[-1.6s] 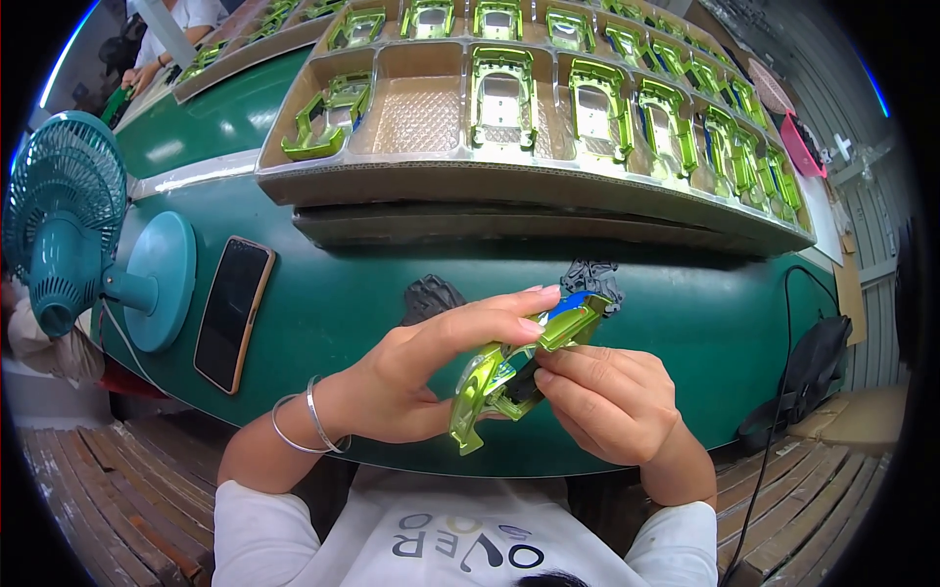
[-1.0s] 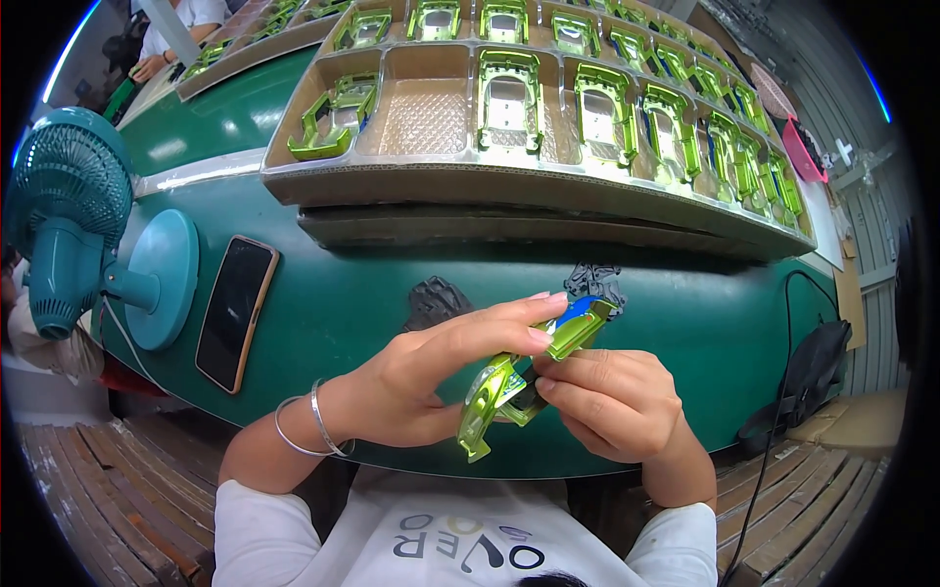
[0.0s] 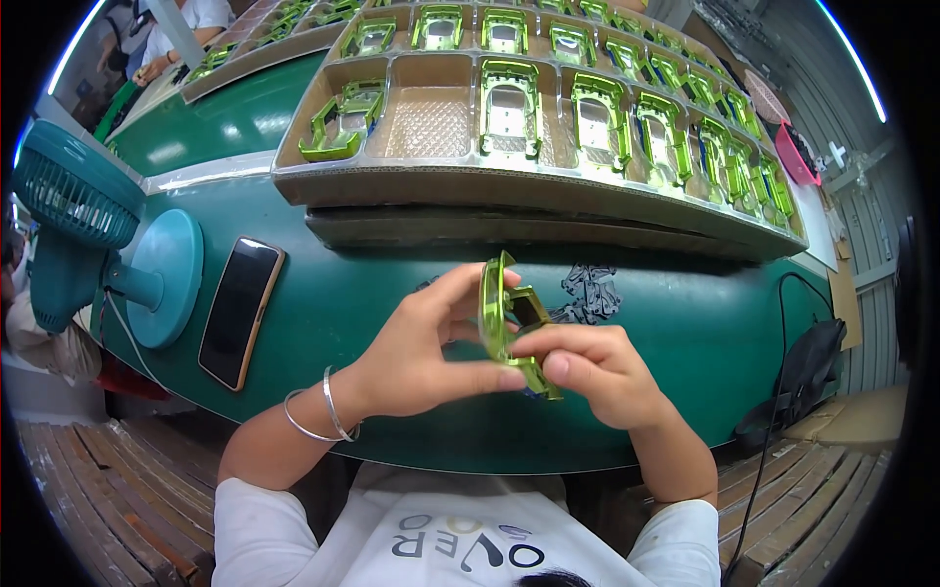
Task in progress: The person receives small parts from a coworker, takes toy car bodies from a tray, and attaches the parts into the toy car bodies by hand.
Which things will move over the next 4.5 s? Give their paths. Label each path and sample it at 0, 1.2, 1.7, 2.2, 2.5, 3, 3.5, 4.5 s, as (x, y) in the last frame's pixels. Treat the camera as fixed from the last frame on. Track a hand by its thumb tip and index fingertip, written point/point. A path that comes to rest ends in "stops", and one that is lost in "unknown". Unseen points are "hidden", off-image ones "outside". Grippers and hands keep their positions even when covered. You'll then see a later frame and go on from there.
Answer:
green toy car body: (514, 326) (409, 235) (405, 223) (480, 265) (504, 287) (509, 307) (514, 325) (513, 338)
small black plastic part: (529, 307) hidden hidden (483, 243) (514, 265) hidden hidden hidden
small black plastic part: hidden hidden (455, 310) (594, 255) (580, 294) (596, 253) (514, 342) (522, 364)
left hand: (519, 382)/(514, 282) (353, 205)/(387, 177) (343, 178)/(387, 170) (467, 285)/(467, 205) (506, 336)/(499, 241) (502, 352)/(533, 260) (495, 379)/(505, 285) (508, 391)/(505, 298)
right hand: (539, 371)/(511, 356) (448, 346)/(445, 329) (467, 330)/(460, 310) (610, 257)/(607, 217) (590, 305)/(585, 273) (588, 303)/(578, 275) (547, 350)/(537, 328) (556, 364)/(541, 344)

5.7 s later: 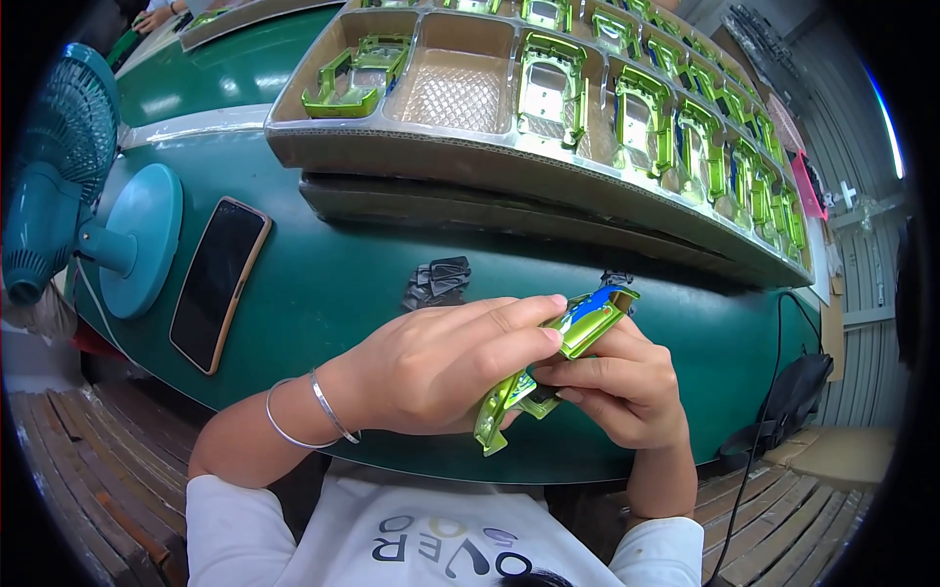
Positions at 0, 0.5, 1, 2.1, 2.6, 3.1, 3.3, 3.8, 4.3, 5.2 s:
green toy car body: (546, 360) (545, 365) (536, 323) hidden (550, 299) (541, 267) (542, 258) (554, 288) (561, 301) (551, 284)
small black plastic part: (542, 395) (540, 400) (538, 357) hidden hidden (536, 320) hidden hidden hidden hidden
left hand: (529, 413)/(558, 336) (532, 420)/(560, 337) (518, 380)/(527, 272) unknown
right hand: (560, 396)/(547, 373) (568, 400)/(552, 382) (554, 373)/(549, 353) (610, 305)/(606, 277) (550, 357)/(554, 352) (521, 373)/(537, 338) (543, 345)/(540, 309) (532, 373)/(541, 347) (535, 379)/(555, 351) (540, 372)/(548, 359)

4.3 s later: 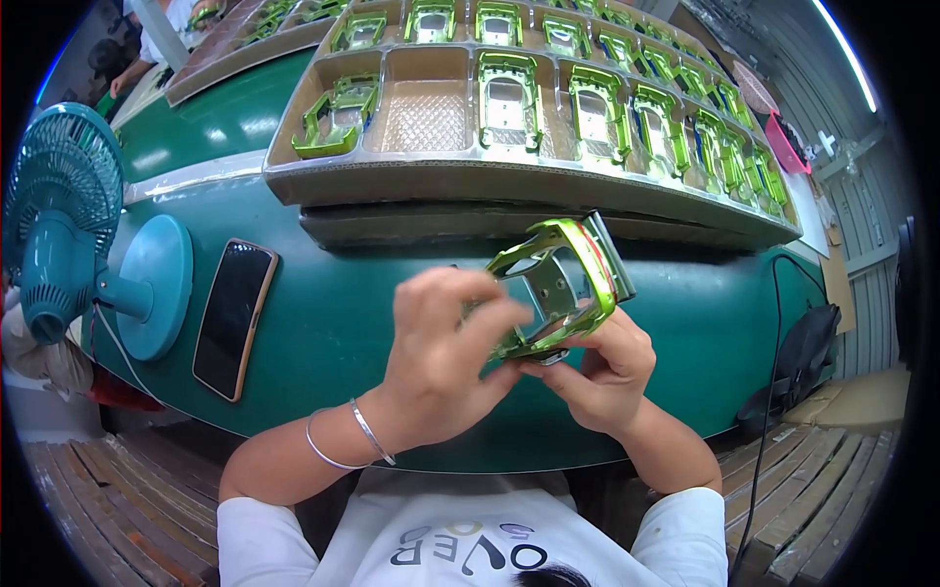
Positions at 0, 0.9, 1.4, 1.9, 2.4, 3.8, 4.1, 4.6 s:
green toy car body: (546, 291) (534, 278) (535, 277) (557, 295) (520, 258) (411, 104) stops
green toy car body: (508, 101) (508, 101) (508, 101) (508, 101) (508, 101) (508, 101) (513, 104) (526, 76)
left hand: (500, 358)/(521, 302) (496, 351)/(490, 218) (497, 341)/(489, 215) (475, 307)/(514, 236) (482, 309)/(474, 208) (461, 95)/(401, 75) (494, 99)/(462, 88) (490, 49)/(470, 68)
right hand: (531, 364)/(544, 335) (536, 358)/(539, 343) (528, 353)/(525, 337) (536, 316)/(541, 353) (550, 315)/(534, 376) (539, 303)/(544, 338) (577, 261)/(572, 294) (465, 311)/(477, 294)

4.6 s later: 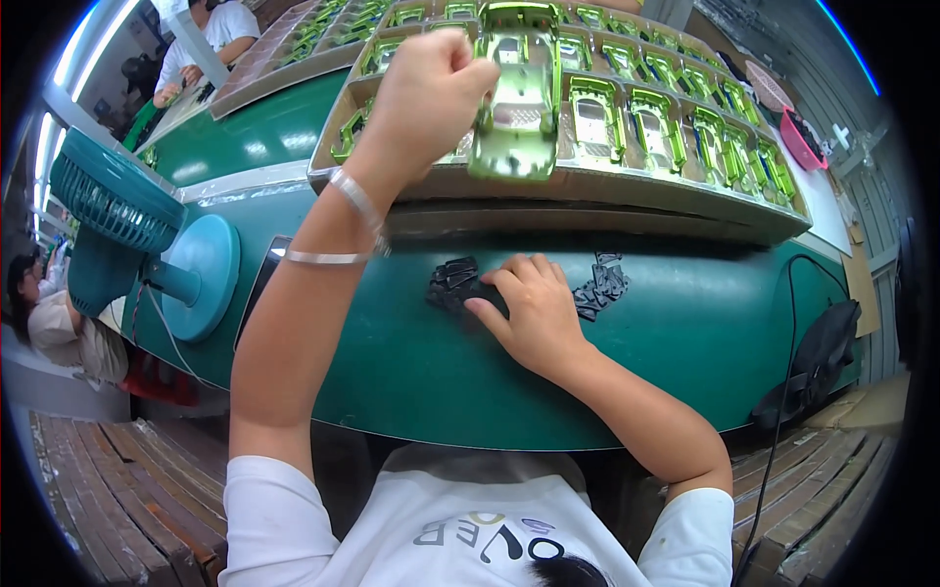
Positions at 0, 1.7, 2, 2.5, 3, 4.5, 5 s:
green toy car body: (517, 91) (522, 307) (529, 313) (498, 302) (558, 220) (541, 244) (528, 253)
left hand: (491, 70)/(478, 87) (524, 287)/(535, 264) (536, 295)/(543, 269) (495, 256)/(527, 261) (511, 295)/(527, 273) (507, 290)/(512, 270) (505, 297)/(508, 281)
right hand: (484, 300)/(494, 284) (535, 313)/(527, 307) (536, 314)/(535, 311) (527, 334)/(509, 313) (559, 286)/(564, 264) (518, 292)/(523, 279) (511, 303)/(517, 276)

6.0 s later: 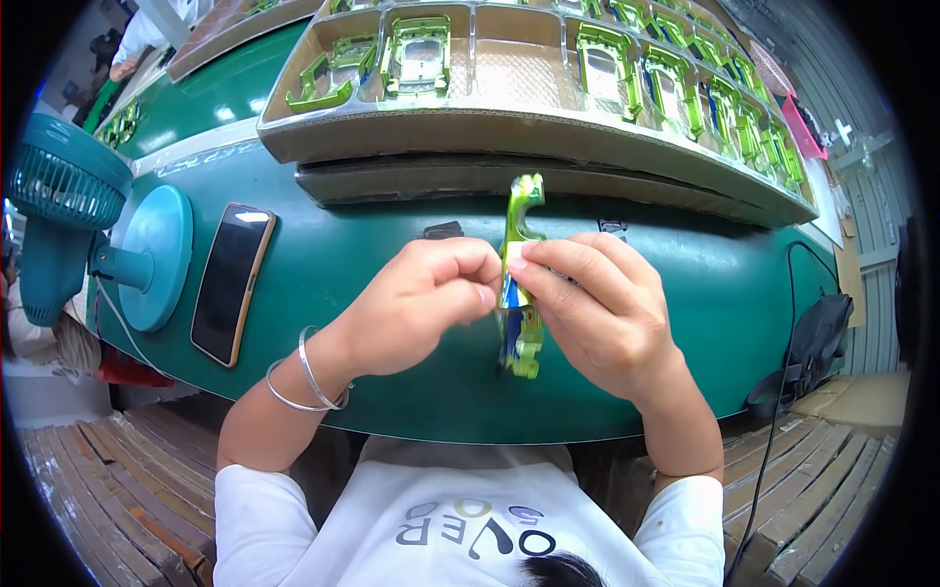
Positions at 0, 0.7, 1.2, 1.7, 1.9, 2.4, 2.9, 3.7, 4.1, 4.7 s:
green toy car body: (519, 279) (496, 368) (520, 385) (524, 375) (509, 339) (513, 353) (537, 381) (516, 357) (508, 345) (525, 264)
left hand: (494, 296)/(490, 304) (503, 303)/(513, 284) (494, 326)/(508, 308) (512, 315)/(523, 291) (499, 291)/(504, 259) (497, 301)/(526, 270) (497, 323)/(519, 283) (506, 271)/(500, 297) (495, 252)/(490, 279) (452, 237)/(479, 166)
right hand: (549, 295)/(531, 257) (526, 302)/(522, 274) (529, 317)/(526, 294) (534, 321)/(538, 278) (551, 270)/(518, 231) (522, 283)/(496, 271) (533, 336)/(526, 315) (543, 309)/(534, 285) (537, 323)/(526, 274) (585, 318)/(522, 236)

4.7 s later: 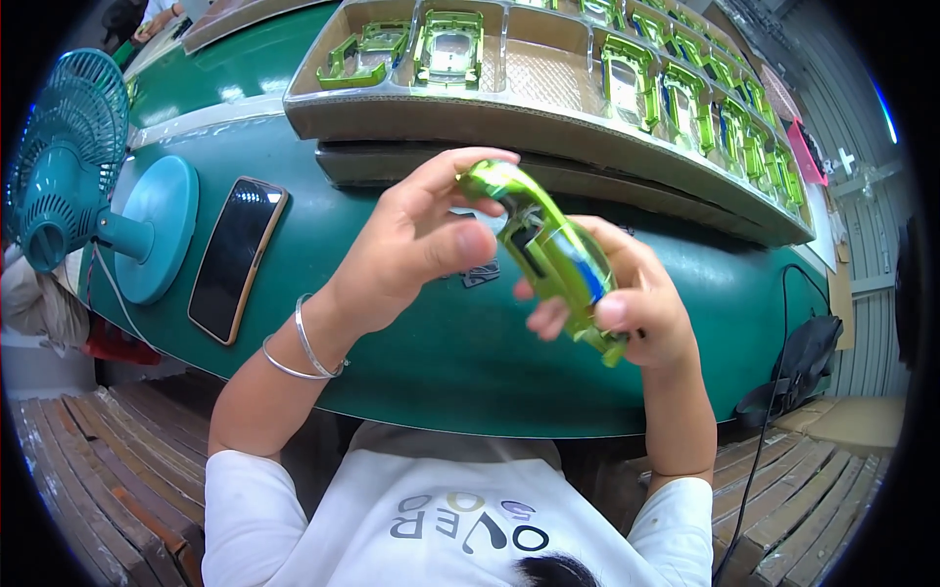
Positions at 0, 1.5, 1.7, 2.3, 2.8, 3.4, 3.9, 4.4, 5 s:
green toy car body: (546, 257) (529, 256) (530, 260) (531, 271) (532, 286) (534, 317) (507, 335) (511, 326) (543, 319)
small black plastic part: hidden (617, 230) (595, 235) (542, 255) (538, 266) (540, 289) hidden hidden hidden
left hand: (490, 221)/(505, 159) (486, 256)/(497, 210) (491, 261)/(500, 217) (500, 286)/(521, 231) (509, 297)/(522, 254) (500, 317)/(533, 287) (483, 308)/(484, 297) (485, 300)/(483, 294) (507, 302)/(517, 275)
right hand: (600, 312)/(539, 232) (644, 226)/(636, 216) (614, 240)/(609, 219) (570, 260)/(570, 255) (561, 267)/(566, 267) (554, 274)/(568, 257) (533, 317)/(530, 304) (532, 305)/(531, 285) (564, 278)/(540, 282)

